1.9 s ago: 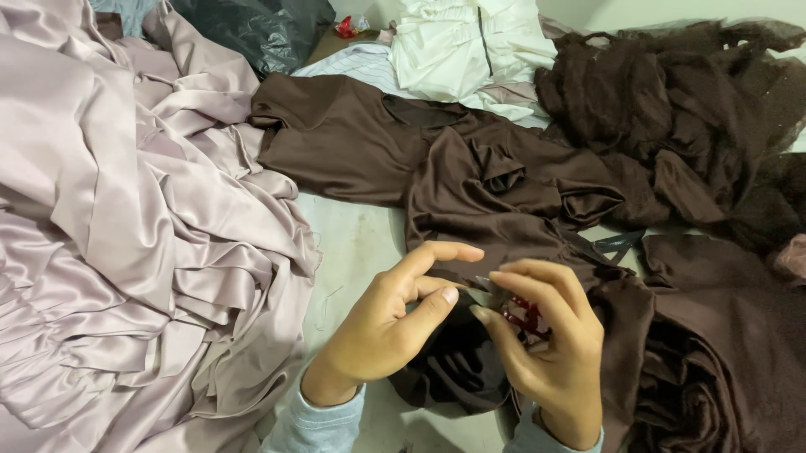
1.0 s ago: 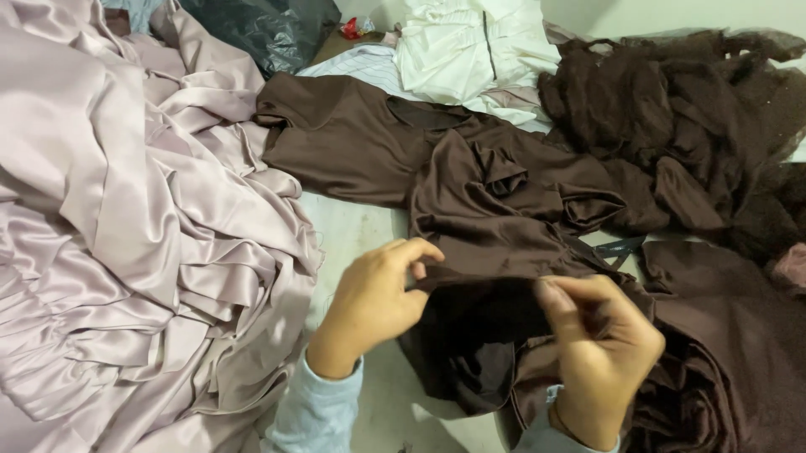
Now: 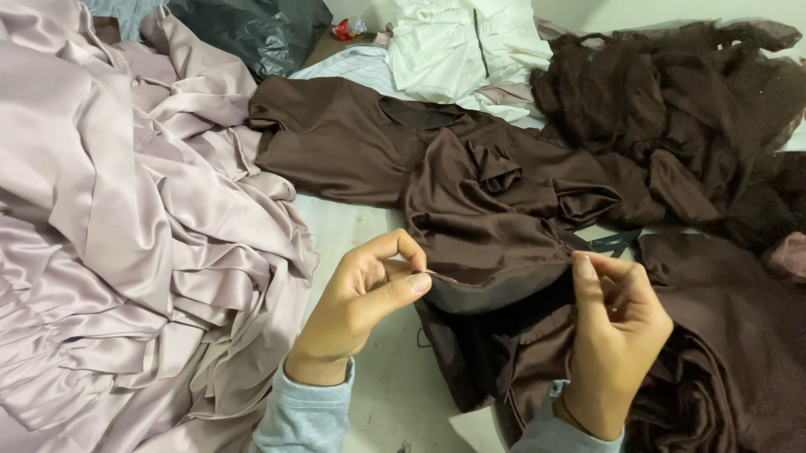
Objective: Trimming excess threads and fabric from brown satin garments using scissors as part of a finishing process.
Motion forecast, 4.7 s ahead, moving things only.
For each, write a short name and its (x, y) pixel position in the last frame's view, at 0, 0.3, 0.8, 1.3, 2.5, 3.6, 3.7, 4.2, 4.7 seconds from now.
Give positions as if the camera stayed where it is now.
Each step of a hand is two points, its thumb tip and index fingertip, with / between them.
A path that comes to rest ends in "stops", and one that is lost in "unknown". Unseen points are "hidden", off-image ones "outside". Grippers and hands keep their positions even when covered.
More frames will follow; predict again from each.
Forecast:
red-handled thread snips: (615, 299) (589, 278) (531, 297) (520, 318) (505, 305) (508, 302) (510, 302) (507, 307) (500, 301)
left hand: (427, 276)/(415, 283) (429, 277)/(415, 284) (434, 281)/(421, 286) (435, 275)/(421, 280) (417, 261)/(408, 278) (414, 255)/(405, 272) (415, 258)/(404, 274) (415, 263)/(404, 279) (417, 267)/(409, 282)
right hand: (583, 257)/(582, 258) (569, 263)/(548, 246) (536, 304)/(532, 240) (502, 321)/(511, 297) (488, 303)/(504, 284) (489, 298)/(507, 282) (489, 300)/(512, 284) (490, 303)/(514, 294) (501, 296)/(507, 297)

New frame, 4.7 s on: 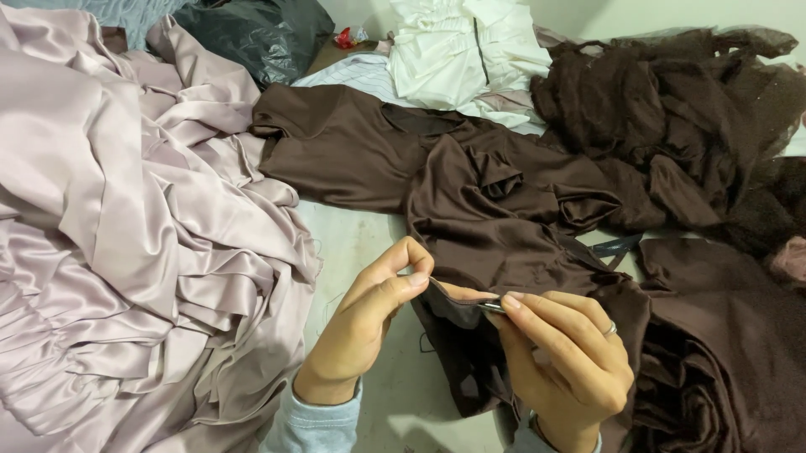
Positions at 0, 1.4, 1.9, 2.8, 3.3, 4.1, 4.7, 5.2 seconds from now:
red-handled thread snips: (501, 308) (565, 343) (549, 324) (759, 376) (705, 338) (720, 345) (707, 339) (692, 331)
brown satin garment: (491, 274) (490, 279) (488, 279) (509, 285) (499, 275) (501, 282) stops
left hand: (419, 274)/(411, 289) (411, 277)/(408, 283) (411, 272)/(403, 284) (400, 274)/(404, 263) (353, 260)/(340, 251) (416, 277)/(418, 267) (388, 281)/(373, 291) (371, 260)/(362, 278)
right hand: (502, 303)/(509, 304) (501, 332)/(523, 343) (493, 323)/(509, 327) (764, 338)/(730, 331) (697, 299)/(665, 310) (714, 302)/(682, 307) (695, 298)/(672, 297) (675, 290)/(663, 295)

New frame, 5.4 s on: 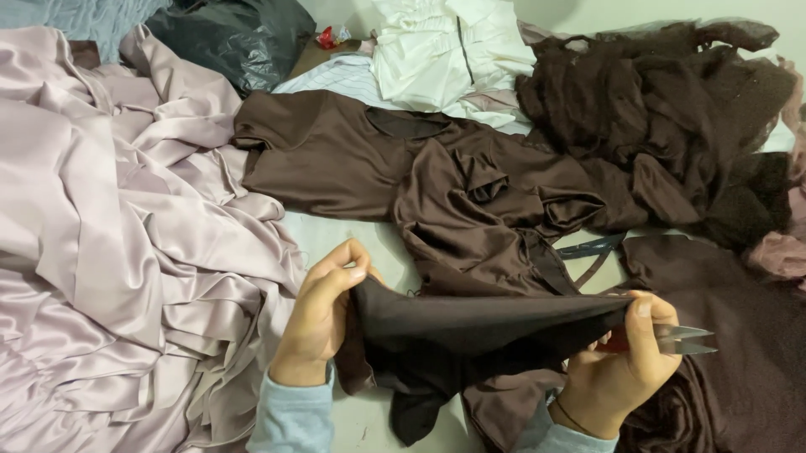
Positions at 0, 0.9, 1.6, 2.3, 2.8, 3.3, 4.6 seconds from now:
red-handled thread snips: (661, 340) (588, 301) (512, 317) (505, 328) (507, 326) (512, 333) (498, 313)
brown satin garment: (479, 305) (470, 299) (467, 281) (473, 277) (480, 276) (471, 273) (464, 272)
left hand: (362, 269)/(354, 281) (423, 309)/(376, 315) (398, 341)/(368, 321) (416, 332)/(388, 358) (417, 330)/(404, 366) (424, 345)/(391, 352) (371, 277)/(360, 300)
right hand: (644, 302)/(630, 303) (562, 274)/(574, 258) (492, 312)/(502, 277) (477, 325)/(496, 296) (484, 324)/(499, 299) (470, 334)/(484, 277) (477, 312)/(494, 288)

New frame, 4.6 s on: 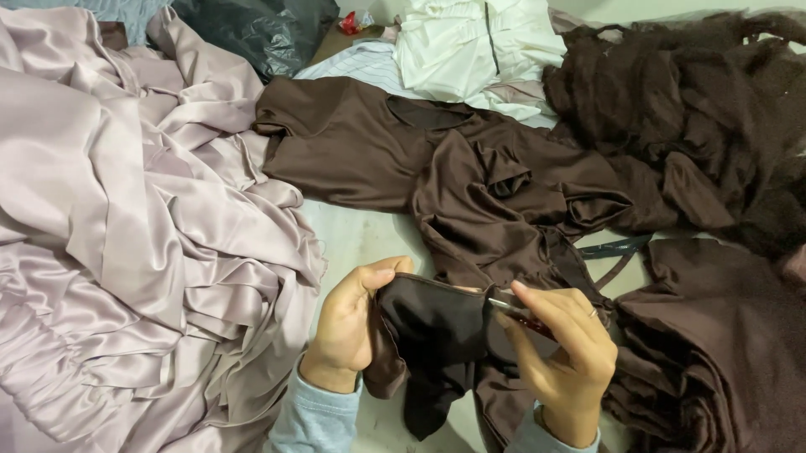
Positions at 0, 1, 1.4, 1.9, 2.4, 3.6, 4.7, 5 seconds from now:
red-handled thread snips: (520, 313) (513, 315) (515, 317) (514, 320) (512, 310) (499, 305) stops
left hand: (391, 271)/(378, 293) (403, 271)/(391, 292) (405, 271)/(392, 294) (406, 272)/(392, 293) (407, 273)/(397, 297) (421, 281)/(401, 308) (438, 291)/(433, 321) (440, 294)/(428, 325)

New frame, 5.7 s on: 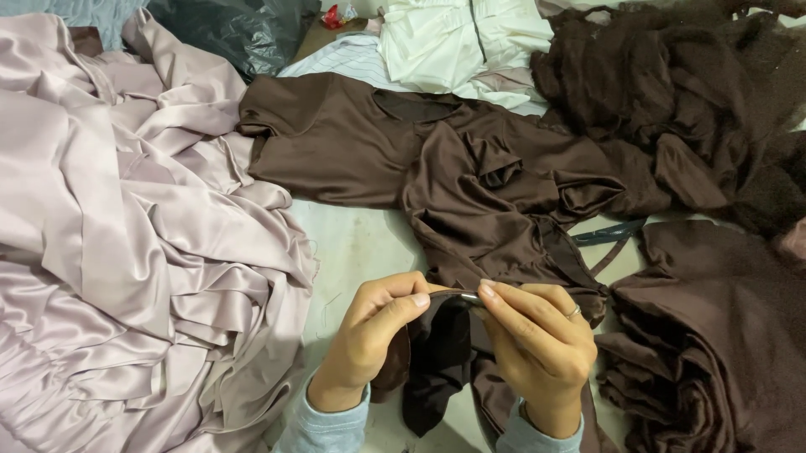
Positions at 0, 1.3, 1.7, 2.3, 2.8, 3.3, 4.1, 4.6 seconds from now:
left hand: (426, 294)/(408, 326) (429, 304)/(417, 335) (428, 303)/(419, 334) (436, 306)/(429, 335) (440, 303)/(446, 326) (440, 305)/(442, 333) (440, 303)/(454, 322) (445, 306)/(475, 297)
right hand: (483, 297)/(483, 290) (477, 307)/(486, 294) (479, 309)/(487, 295) (475, 312)/(490, 287) (475, 310)/(488, 289) (483, 304)/(487, 296) (487, 302)/(489, 290) (490, 298)/(486, 294)

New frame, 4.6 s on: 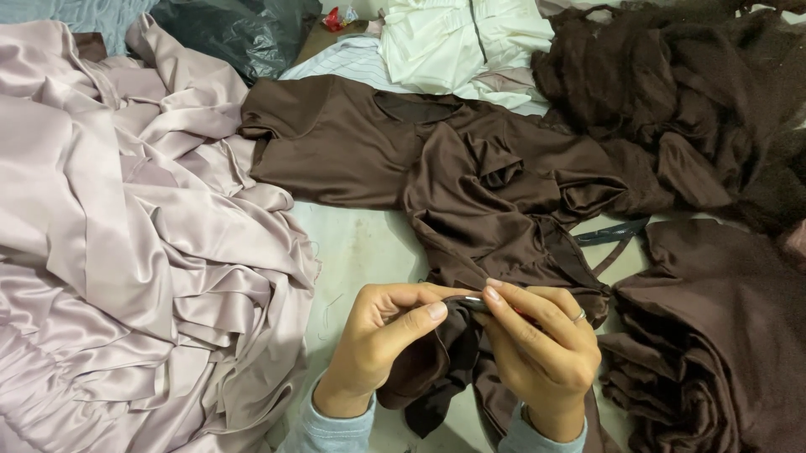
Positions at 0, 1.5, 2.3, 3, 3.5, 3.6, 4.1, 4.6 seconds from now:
red-handled thread snips: (479, 303) (486, 320) (469, 331) (513, 331) (545, 314) (541, 312) (524, 314) (507, 303)
brown satin garment: (484, 262) (483, 263) (479, 272) (475, 276) stops
left hand: (445, 307)/(475, 297) (437, 315)/(436, 336) (429, 332)/(415, 349) (430, 315)/(420, 333) (405, 281)/(398, 311) (408, 275)/(399, 304) (408, 272)/(428, 290) (430, 287)/(400, 301)
right hand: (490, 298)/(486, 294) (474, 326)/(486, 293) (460, 332)/(469, 308) (458, 331)/(473, 342) (506, 309)/(507, 318) (504, 309)/(504, 316) (488, 301)/(489, 312) (499, 310)/(509, 254)

